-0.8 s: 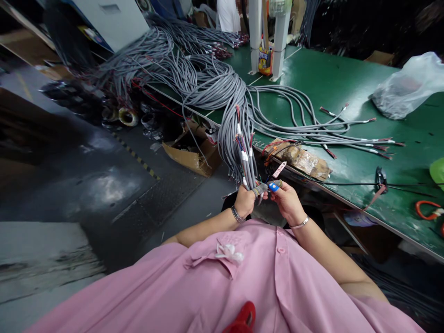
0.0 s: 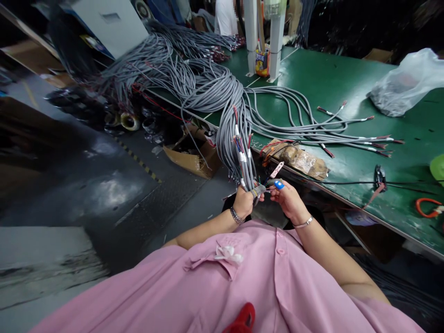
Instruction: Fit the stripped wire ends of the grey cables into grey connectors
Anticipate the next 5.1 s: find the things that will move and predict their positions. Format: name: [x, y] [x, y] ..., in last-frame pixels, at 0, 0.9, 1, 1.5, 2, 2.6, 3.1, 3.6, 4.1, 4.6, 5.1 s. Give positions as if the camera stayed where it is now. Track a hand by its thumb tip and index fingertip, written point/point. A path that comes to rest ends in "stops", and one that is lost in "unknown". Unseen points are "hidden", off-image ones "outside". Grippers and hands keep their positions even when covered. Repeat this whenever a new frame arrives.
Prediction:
bunch of grey cables: [247, 171] [262, 166] [263, 166] [253, 169] [251, 169] [251, 171] [256, 173] [257, 167] stops
left hand: [264, 187]/[259, 188] [274, 185]/[267, 181] [274, 186]/[268, 182] [270, 187]/[263, 186] [269, 182]/[264, 183] [269, 190]/[263, 191] [271, 192]/[264, 194] [273, 184]/[267, 184] [273, 183]/[268, 184] [274, 183]/[268, 184] [272, 188]/[265, 188]
right hand: [278, 182]/[275, 185] [288, 161]/[278, 171] [288, 161]/[278, 171] [288, 166]/[277, 171] [284, 164]/[278, 168] [274, 185]/[272, 187] [276, 185]/[272, 186] [284, 168]/[275, 176] [290, 165]/[278, 173] [287, 161]/[278, 169] [289, 165]/[277, 171]

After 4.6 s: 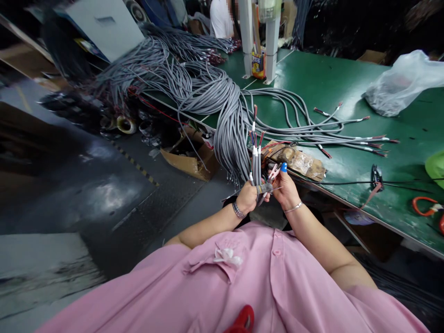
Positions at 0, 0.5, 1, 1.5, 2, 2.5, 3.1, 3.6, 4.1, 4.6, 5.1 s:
bunch of grey cables: [257, 169] [254, 171] [253, 170] [254, 170] [248, 170] [250, 171] [246, 174] [254, 177] [250, 176] [245, 169] [252, 170]
left hand: [271, 185]/[266, 185] [269, 189]/[263, 189] [271, 185]/[264, 185] [271, 186]/[263, 186] [267, 184]/[261, 185] [269, 183]/[262, 183] [265, 189]/[259, 190] [269, 196]/[262, 196] [267, 192]/[261, 192] [264, 184]/[259, 183] [269, 185]/[262, 184]
right hand: [284, 163]/[275, 171] [286, 166]/[274, 172] [285, 168]/[276, 175] [286, 165]/[276, 171] [283, 167]/[275, 173] [282, 164]/[275, 170] [276, 190]/[270, 188] [269, 190]/[268, 191] [269, 188]/[269, 190] [286, 168]/[275, 175] [283, 165]/[275, 172]

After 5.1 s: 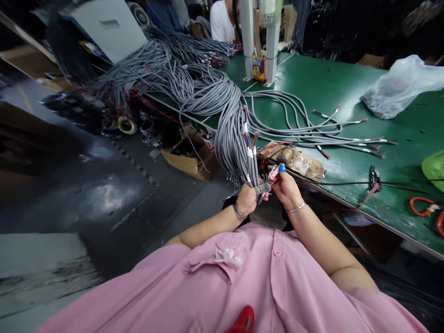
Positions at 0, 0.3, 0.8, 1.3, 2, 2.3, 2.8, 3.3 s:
bunch of grey cables: [253, 170] [248, 170] [247, 171] [247, 171] [245, 170] [246, 171] [244, 173] [238, 177]
left hand: [269, 184]/[262, 184] [266, 187]/[260, 185] [266, 183]/[261, 185] [265, 185]/[260, 186] [265, 181]/[260, 183] [265, 181]/[260, 183] [262, 188]/[257, 188] [252, 184]/[258, 186]
right hand: [282, 165]/[275, 172] [286, 165]/[276, 174] [281, 167]/[274, 172] [282, 167]/[274, 172] [283, 168]/[276, 174] [281, 165]/[274, 171] [289, 169]/[279, 175] [302, 198]/[299, 199]

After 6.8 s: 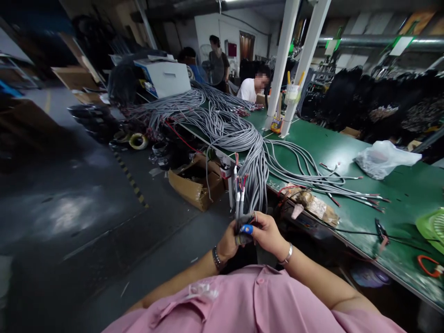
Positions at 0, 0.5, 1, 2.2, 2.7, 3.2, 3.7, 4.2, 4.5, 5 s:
bunch of grey cables: [239, 205] [239, 213] [219, 226] [279, 219] [266, 216] [274, 215] [265, 213] stops
single grey cable: hidden [271, 244] [287, 235] hidden hidden hidden hidden hidden hidden hidden
left hand: [248, 233]/[247, 224] [248, 220]/[254, 228] [240, 232]/[244, 222] [294, 243]/[286, 247] [287, 231]/[283, 234] [291, 233]/[286, 239] [284, 226]/[281, 231] [286, 230]/[282, 235] stops
right hand: [246, 229]/[244, 227] [286, 268]/[278, 265] [325, 263]/[319, 255] [289, 234]/[286, 237] [292, 233]/[290, 234] [292, 232]/[290, 234] [291, 235]/[287, 236] [288, 227]/[287, 230] stops

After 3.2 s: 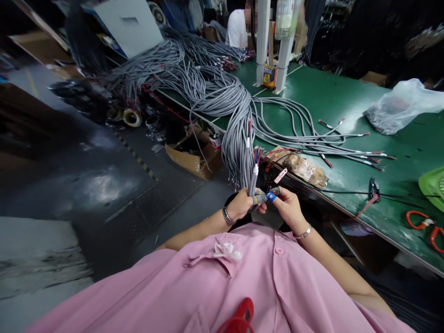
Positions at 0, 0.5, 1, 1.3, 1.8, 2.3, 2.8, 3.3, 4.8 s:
left hand: [268, 198]/[265, 202] [263, 191]/[262, 195] [266, 194]/[263, 199] [265, 192]/[263, 198] [265, 194]/[264, 200] [264, 190]/[261, 195] [273, 188]/[271, 192] stops
right hand: [270, 196]/[270, 197] [269, 199]/[267, 200] [266, 191]/[267, 195] [268, 191]/[269, 193] [267, 190]/[267, 193] [274, 188]/[270, 193] [285, 174]/[281, 179] [287, 169]/[280, 175] [288, 167]/[279, 173]

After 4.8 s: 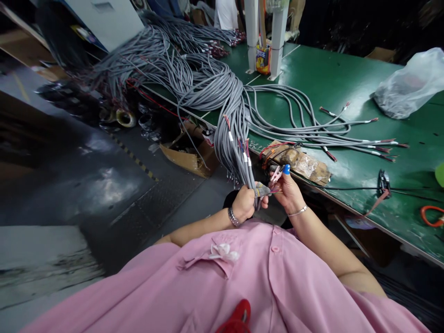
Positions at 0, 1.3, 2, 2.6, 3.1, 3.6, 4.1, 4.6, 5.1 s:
bunch of grey cables: [246, 173] [242, 175] [241, 176] [244, 177] [242, 183] [254, 188] [245, 182] [243, 184] [240, 181]
left hand: [268, 187]/[266, 193] [263, 186]/[262, 189] [262, 187]/[261, 190] [266, 186]/[265, 190] [264, 194]/[262, 199] [272, 205]/[267, 210] [266, 195]/[264, 200] [264, 196]/[262, 203] [261, 191]/[257, 196]
right hand: [286, 164]/[277, 171] [282, 170]/[277, 174] [287, 170]/[274, 177] [284, 168]/[277, 173] [277, 185]/[271, 191] [267, 195]/[268, 200] [274, 199]/[270, 195] [265, 190]/[266, 195] [268, 191]/[269, 194]

